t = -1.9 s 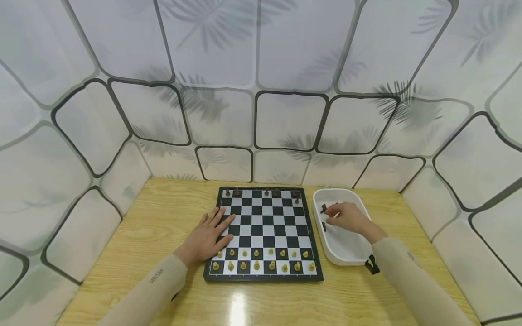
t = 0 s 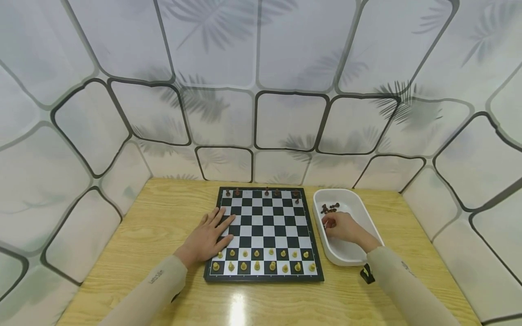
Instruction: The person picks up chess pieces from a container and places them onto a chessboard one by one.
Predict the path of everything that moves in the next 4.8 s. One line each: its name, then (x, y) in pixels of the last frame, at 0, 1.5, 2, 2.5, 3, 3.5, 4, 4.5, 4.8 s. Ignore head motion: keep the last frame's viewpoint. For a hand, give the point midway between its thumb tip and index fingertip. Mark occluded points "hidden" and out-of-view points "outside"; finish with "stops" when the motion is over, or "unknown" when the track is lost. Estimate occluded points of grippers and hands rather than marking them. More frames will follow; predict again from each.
dark brown chess pawn: (326, 223) (314, 198) (301, 191) (293, 193) (289, 196) (289, 198) stops
right hand: (323, 229) (312, 198) (300, 191) (291, 193) (287, 196) (287, 198) (287, 199) (287, 196) (294, 191)

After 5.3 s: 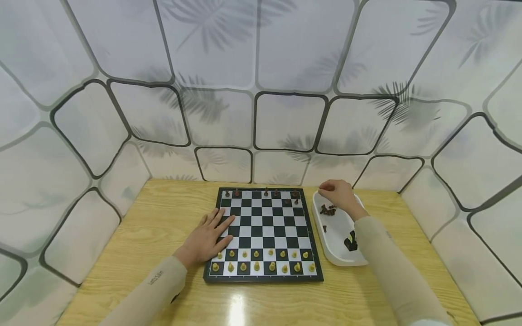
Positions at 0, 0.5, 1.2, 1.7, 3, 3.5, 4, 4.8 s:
dark brown chess bishop: (323, 207) (323, 207) (323, 207) (322, 206) (322, 206) (323, 197) (319, 189) (301, 185)
right hand: (318, 189) (324, 197) (322, 204) (321, 207) (320, 205) (319, 197) (316, 188) (299, 185)

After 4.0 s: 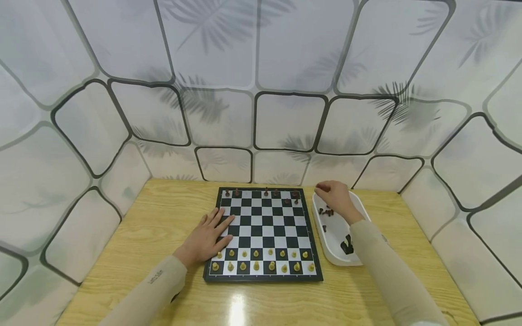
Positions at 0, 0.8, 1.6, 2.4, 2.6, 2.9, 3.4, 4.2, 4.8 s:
dark brown chess bishop: (319, 188) (301, 185) (286, 185) (272, 184) (266, 184) (260, 183) (257, 186) (254, 188) (249, 190)
right hand: (316, 188) (299, 185) (284, 187) (271, 185) (265, 183) (259, 181) (255, 185) (253, 188) (248, 190)

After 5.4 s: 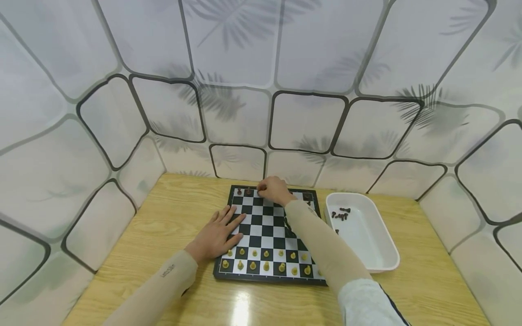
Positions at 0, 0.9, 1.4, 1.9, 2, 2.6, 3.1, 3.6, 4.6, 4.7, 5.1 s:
dark brown chess queen: (345, 210) (345, 210) (345, 210) (345, 210) (345, 210) (345, 210) (345, 210) (345, 210) (344, 207) (344, 206) (344, 196)
right hand: (257, 191) (258, 188) (274, 179) (305, 181) (311, 182) (338, 193) (345, 198) (345, 204) (342, 209) (342, 207) (341, 198)

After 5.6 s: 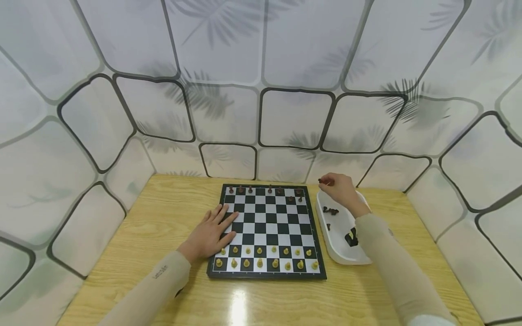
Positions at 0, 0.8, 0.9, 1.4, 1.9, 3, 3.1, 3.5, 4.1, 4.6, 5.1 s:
dark brown chess queen: (323, 181) (288, 174) (284, 174) (272, 177) (264, 181) (262, 187) stops
right hand: (319, 183) (284, 175) (281, 176) (269, 179) (263, 182) (260, 188) (260, 189) (259, 189) (259, 188) (268, 174) (303, 171)

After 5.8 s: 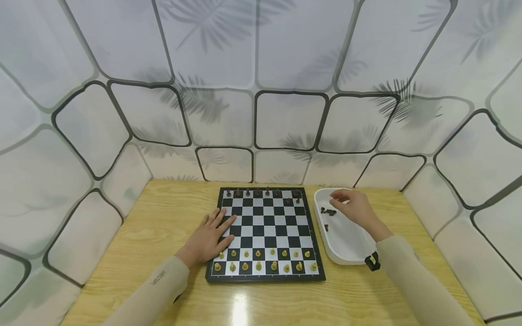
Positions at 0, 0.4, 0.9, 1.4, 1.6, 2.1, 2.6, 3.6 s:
dark brown chess pawn: (326, 227) (326, 227) (326, 227) (328, 226) (328, 225) (329, 226) (332, 220) (300, 192)
right hand: (330, 198) (330, 213) (327, 223) (326, 227) (325, 227) (327, 229) (331, 224) (301, 194)

